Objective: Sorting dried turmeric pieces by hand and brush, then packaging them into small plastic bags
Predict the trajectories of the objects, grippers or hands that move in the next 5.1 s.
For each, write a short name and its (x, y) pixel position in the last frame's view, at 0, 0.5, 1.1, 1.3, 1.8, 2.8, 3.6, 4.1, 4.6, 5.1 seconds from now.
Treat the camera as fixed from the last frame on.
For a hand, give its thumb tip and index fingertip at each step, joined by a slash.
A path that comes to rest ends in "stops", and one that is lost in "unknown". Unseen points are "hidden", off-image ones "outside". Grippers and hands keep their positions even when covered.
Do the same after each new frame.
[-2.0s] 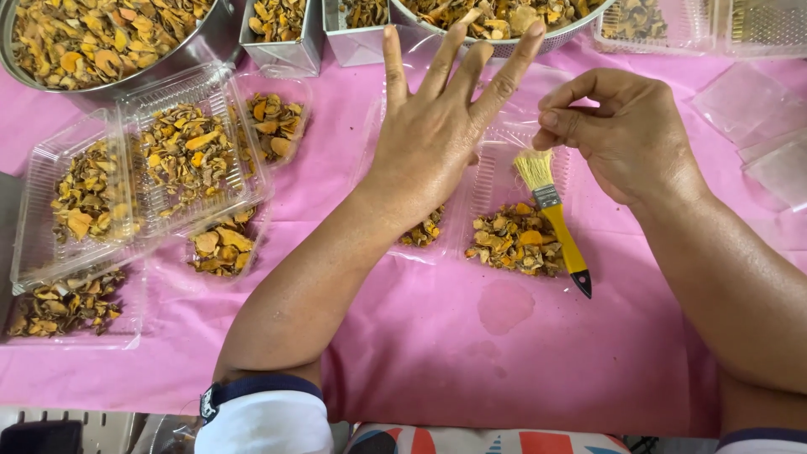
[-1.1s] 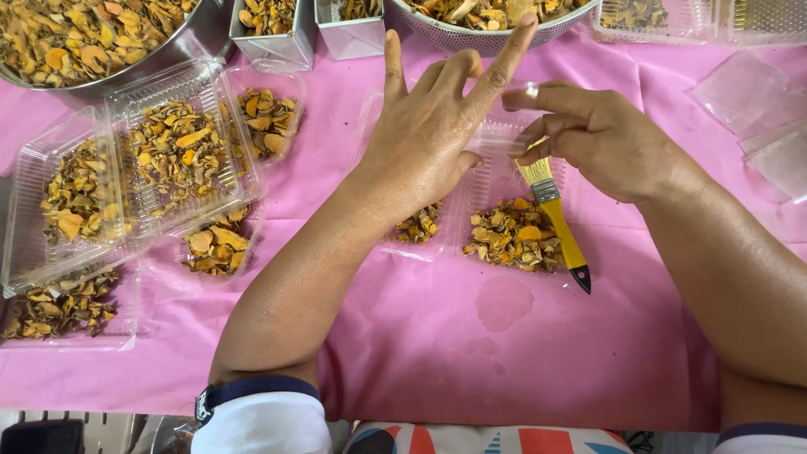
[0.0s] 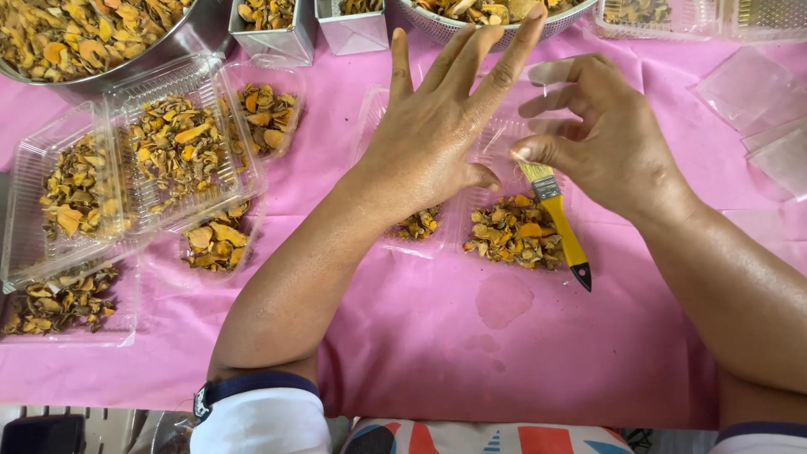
small clear plastic bag: (511, 124) (507, 136) (493, 121) (489, 123) (477, 113) (500, 151) (458, 131) (472, 136) (481, 143) (488, 136)
yellow-handled brush: (555, 212) (555, 212) (555, 212) (555, 212) (557, 213) (530, 152) (547, 191) stops
left hand: (501, 194)/(528, 26) (492, 193)/(533, 41) (484, 202)/(498, 27) (481, 192)/(490, 30) (473, 189)/(486, 18) (459, 184)/(501, 51) (443, 84)/(443, 79) (456, 95)/(449, 98) (469, 106)/(454, 106) (475, 107)/(457, 109)
right hand: (516, 145)/(537, 81) (498, 147)/(516, 100) (517, 153)/(515, 105) (515, 155)/(515, 101) (561, 200)/(565, 175) (569, 168)/(559, 168) (533, 168)/(531, 166) (552, 113)/(534, 119) (538, 116)/(521, 117) (536, 114)/(530, 110)

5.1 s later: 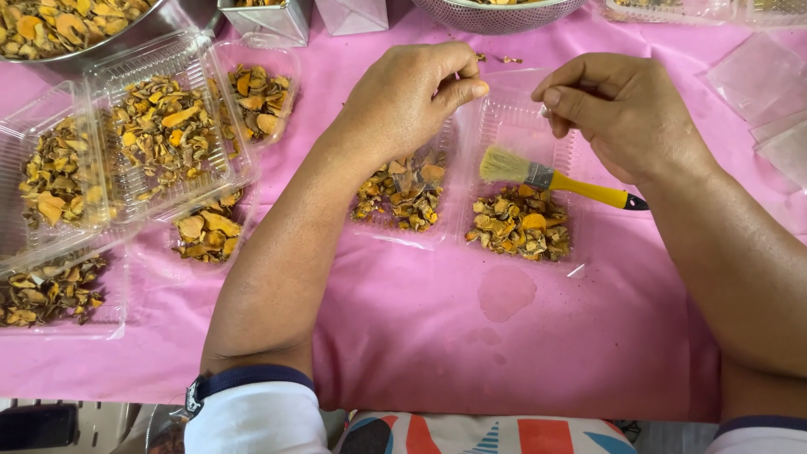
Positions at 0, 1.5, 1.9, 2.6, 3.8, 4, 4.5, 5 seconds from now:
small clear plastic bag: (494, 124) (531, 67) (516, 66) (518, 100) (516, 122) (461, 103) (451, 107) (456, 121)
left hand: (482, 92)/(462, 94) (496, 102)/(492, 111) (484, 123)/(497, 93) (477, 137)/(496, 92) (498, 201)/(499, 18) (463, 180)/(460, 23) (433, 168)/(445, 69) (429, 184)/(457, 68)
right hand: (544, 101)/(539, 97) (576, 79)/(580, 86) (586, 101)/(559, 91) (567, 165)/(508, 139) (555, 163)/(548, 134) (581, 119)/(586, 95) (553, 216)/(491, 210) (550, 187)/(517, 172)

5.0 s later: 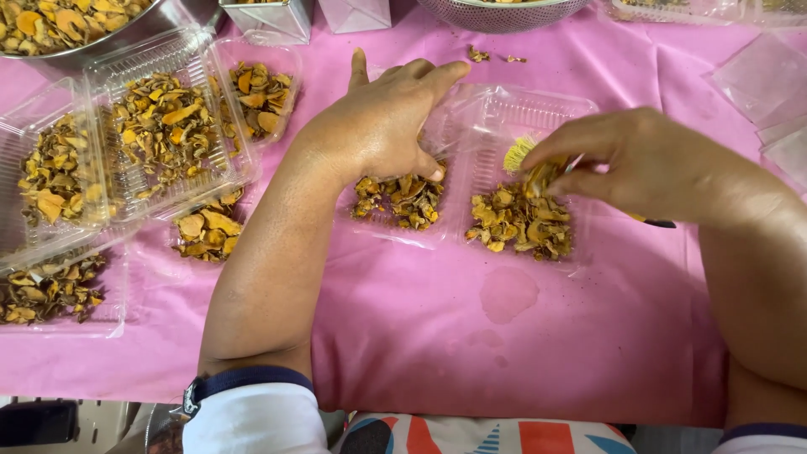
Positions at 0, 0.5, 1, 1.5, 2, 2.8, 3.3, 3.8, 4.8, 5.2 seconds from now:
small clear plastic bag: (460, 120) (478, 136) (491, 141) (493, 137) (497, 145) (442, 58) (437, 115) (458, 141) (444, 120) (440, 120)
pinch of dried turmeric pieces: (545, 174) (544, 116) (546, 114) (544, 121) (533, 123) hidden hidden hidden hidden hidden
left hand: (432, 183)/(461, 66) (449, 194)/(482, 92) (471, 193)/(499, 78) (470, 186)/(501, 67) (479, 191)/(521, 77) (443, 91)/outside (448, 164)/(476, 13) (451, 195)/(499, 46) (463, 152)/(467, 4) (458, 167)/(463, 7)
right hand: (555, 187)/(521, 171) (536, 143)/(529, 111) (540, 137)/(536, 96) (542, 125)/(529, 112) (542, 135)/(551, 105) (538, 171)/(523, 137) (511, 212)/(472, 210) (538, 144)/(529, 114) (556, 176)/(541, 165) (514, 240)/(495, 224)

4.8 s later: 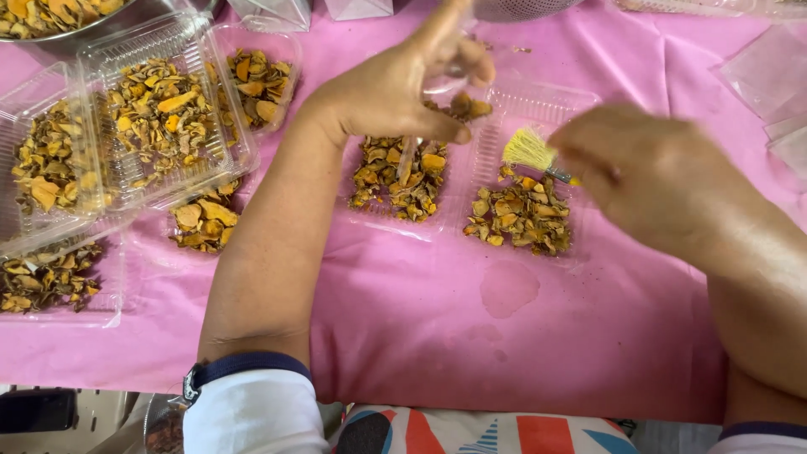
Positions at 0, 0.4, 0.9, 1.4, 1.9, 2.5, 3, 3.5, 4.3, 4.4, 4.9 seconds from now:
small clear plastic bag: (448, 107) (444, 106) (460, 116) (486, 121) (484, 119) (493, 120) (491, 118) (503, 118) stops
pinch of dried turmeric pieces: hidden hidden (549, 190) (556, 113) (581, 82) (563, 91) (559, 97) (557, 113) (554, 104) (539, 117) (536, 114)
left hand: (467, 140)/outside (462, 156)/outside (463, 168)/(497, 8) (485, 178)/(522, 20) (475, 162)/(521, 17) (491, 155)/outside (490, 163)/(511, 4) (491, 134)/(507, 1) (500, 102)/(540, 70) (497, 103)/(541, 72) (502, 101)/(543, 52)
right hand: (562, 165)/(547, 155) (516, 232)/(497, 215) (567, 178)/(532, 168) (575, 102)/(555, 78) (598, 65)/(588, 44) (575, 72)/(566, 56) (571, 67)/(563, 51) (562, 109)/(558, 82) (552, 114)/(546, 87) (543, 123)/(535, 100) (533, 130)/(526, 104)

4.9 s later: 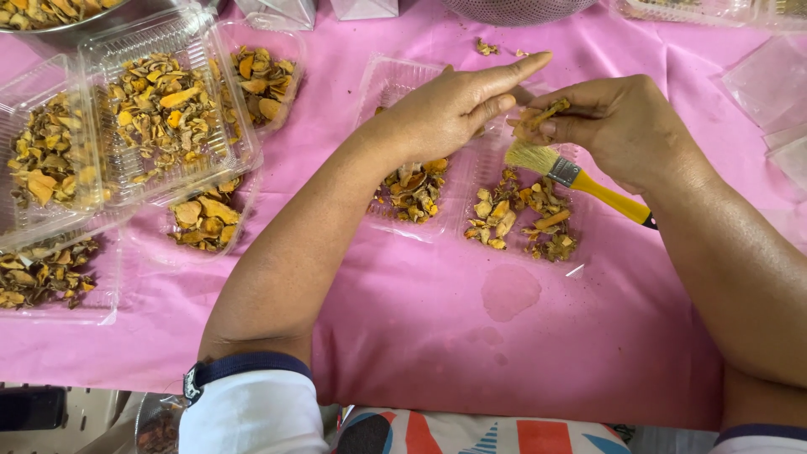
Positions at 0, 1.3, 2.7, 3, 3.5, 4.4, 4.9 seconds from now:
small clear plastic bag: (511, 126) (489, 104) (458, 98) (472, 127) (497, 130) (474, 126) (470, 142)
yellow-handled brush: (584, 182) (584, 182) (584, 182) (584, 182) (584, 182) (584, 182) (577, 128)
left hand: (505, 105)/(547, 57) (497, 50)/outside (481, 73)/(446, 73) (449, 100)/(453, 105) (443, 134)/(458, 129) (432, 136)/(416, 122) (449, 144)/(414, 139)
right hand: (535, 135)/(528, 109) (550, 129)/(551, 95) (502, 73)/(496, 60) (537, 109)/(526, 53) (553, 116)/(536, 106) (578, 134)/(575, 123) (596, 137)/(587, 116)

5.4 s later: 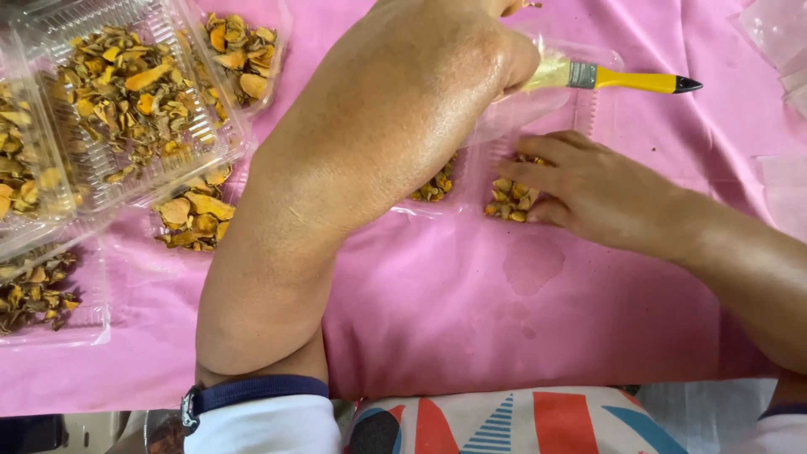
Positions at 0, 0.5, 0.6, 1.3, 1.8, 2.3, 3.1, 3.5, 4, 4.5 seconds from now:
small clear plastic bag: (511, 107) (512, 112) (512, 112) (512, 99) (506, 98) (504, 107) (506, 109) (498, 110) (493, 112) (492, 114)
left hand: (459, 121)/(448, 110) (476, 105)/(452, 107) (488, 99)/(460, 108) (511, 94)/(482, 108) (476, 105)/(460, 99) (485, 107)/(460, 89) (499, 92)/(478, 96) (476, 109)/(463, 110) (464, 131)/(463, 103) (459, 137)/(464, 104)
right hand: (534, 210)/(499, 164) (547, 174)/(513, 178) (539, 169)/(517, 169) (537, 44)/(513, 36) (589, 168)/(541, 127) (557, 187)/(529, 177) (527, 78)/(516, 84) (549, 46)/(498, 34) (544, 202)/(519, 153) (519, 196)/(506, 193)

